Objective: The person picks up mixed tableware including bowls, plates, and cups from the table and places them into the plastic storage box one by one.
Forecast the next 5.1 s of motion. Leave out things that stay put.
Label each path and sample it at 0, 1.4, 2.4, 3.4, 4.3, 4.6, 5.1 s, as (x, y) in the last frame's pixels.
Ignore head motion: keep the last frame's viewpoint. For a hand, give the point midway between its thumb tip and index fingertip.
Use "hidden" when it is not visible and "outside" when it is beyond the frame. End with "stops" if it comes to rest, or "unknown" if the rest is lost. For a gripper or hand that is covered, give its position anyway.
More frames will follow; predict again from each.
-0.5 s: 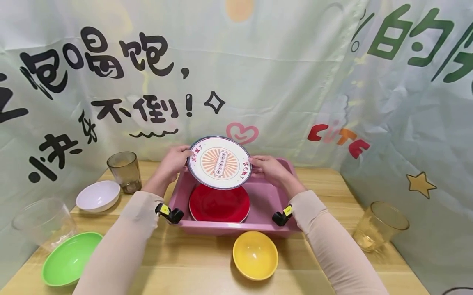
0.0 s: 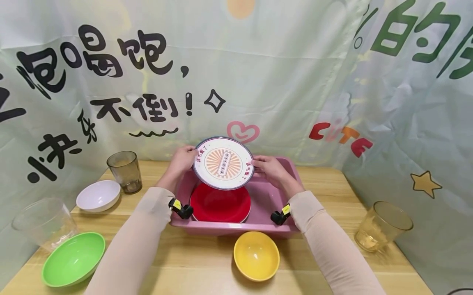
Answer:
white plate with orange sunburst pattern: (223, 163) (225, 181) (223, 195) (222, 200) stops
left hand: (201, 151) (207, 164) (204, 176) (204, 180) (203, 179) (204, 177) (208, 176)
right hand: (254, 161) (255, 181) (253, 196) (254, 201) (256, 186) (258, 183) (265, 180)

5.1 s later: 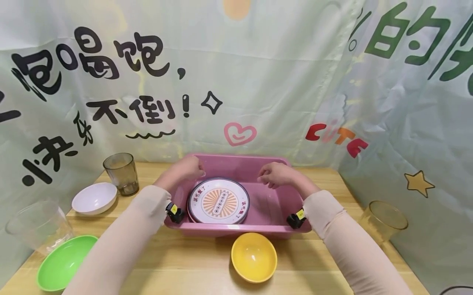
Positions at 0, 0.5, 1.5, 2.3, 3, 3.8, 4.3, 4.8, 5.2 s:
left hand: (205, 177) (202, 170) (178, 173) (182, 181) stops
right hand: (262, 181) (274, 180) (295, 192) (298, 212) (298, 230) (284, 251) (274, 255) (269, 253) (267, 249)

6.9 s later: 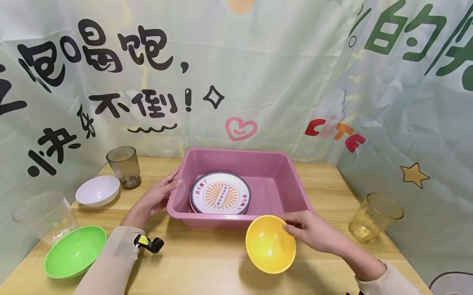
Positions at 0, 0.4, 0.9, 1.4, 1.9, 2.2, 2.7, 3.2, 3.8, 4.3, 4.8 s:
yellow bowl: (271, 244) (273, 233) (273, 216) (269, 191) (266, 173) (265, 165) (263, 158) (263, 156) (263, 156) (263, 160) (262, 165)
left hand: (183, 174) (184, 175) (185, 175) (196, 162) (223, 158) (235, 154) (247, 151) (252, 151) (253, 151) (256, 154) (255, 162)
right hand: (281, 227) (284, 216) (285, 201) (283, 182) (284, 168) (282, 161) (281, 154) (281, 156) (281, 156) (281, 159) (280, 166)

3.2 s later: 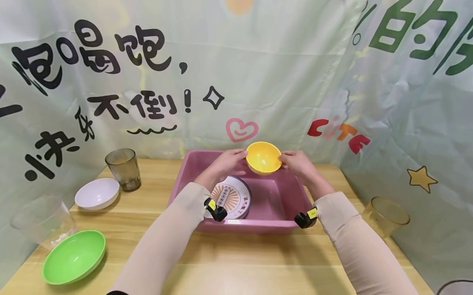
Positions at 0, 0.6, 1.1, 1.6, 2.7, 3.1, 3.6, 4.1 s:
yellow bowl: (264, 158) (264, 158) (264, 162) (263, 167) (263, 179) stops
left hand: (253, 153) (254, 152) (257, 156) (256, 164) (252, 181) stops
right hand: (282, 158) (283, 157) (282, 160) (281, 168) (284, 177) stops

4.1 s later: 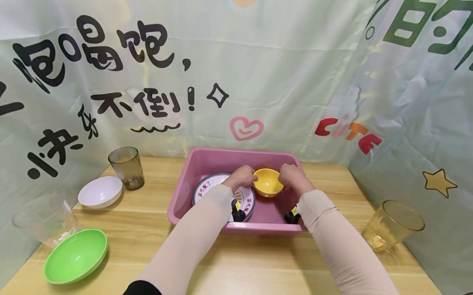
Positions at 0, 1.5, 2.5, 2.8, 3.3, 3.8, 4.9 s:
left hand: (260, 180) (259, 160) (210, 158) (189, 161) (158, 174) (137, 193) (116, 221)
right hand: (289, 180) (288, 161) (309, 165) (317, 171) (321, 183) (319, 190) (315, 190)

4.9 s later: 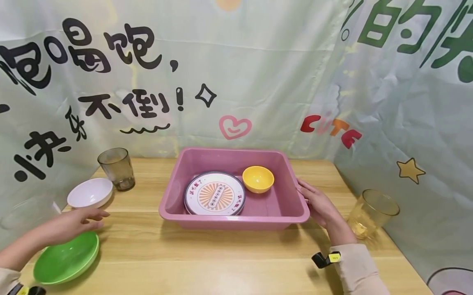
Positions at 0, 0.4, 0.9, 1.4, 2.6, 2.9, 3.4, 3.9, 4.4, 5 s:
green bowl: (67, 259) (67, 259) (64, 261) (79, 257) (114, 214) (114, 204) (128, 189) (155, 182) (175, 177) (199, 167)
left hand: (108, 221) (104, 228) (101, 235) (103, 234) (109, 199) (109, 188) (125, 177) (151, 170) (170, 166) (193, 159)

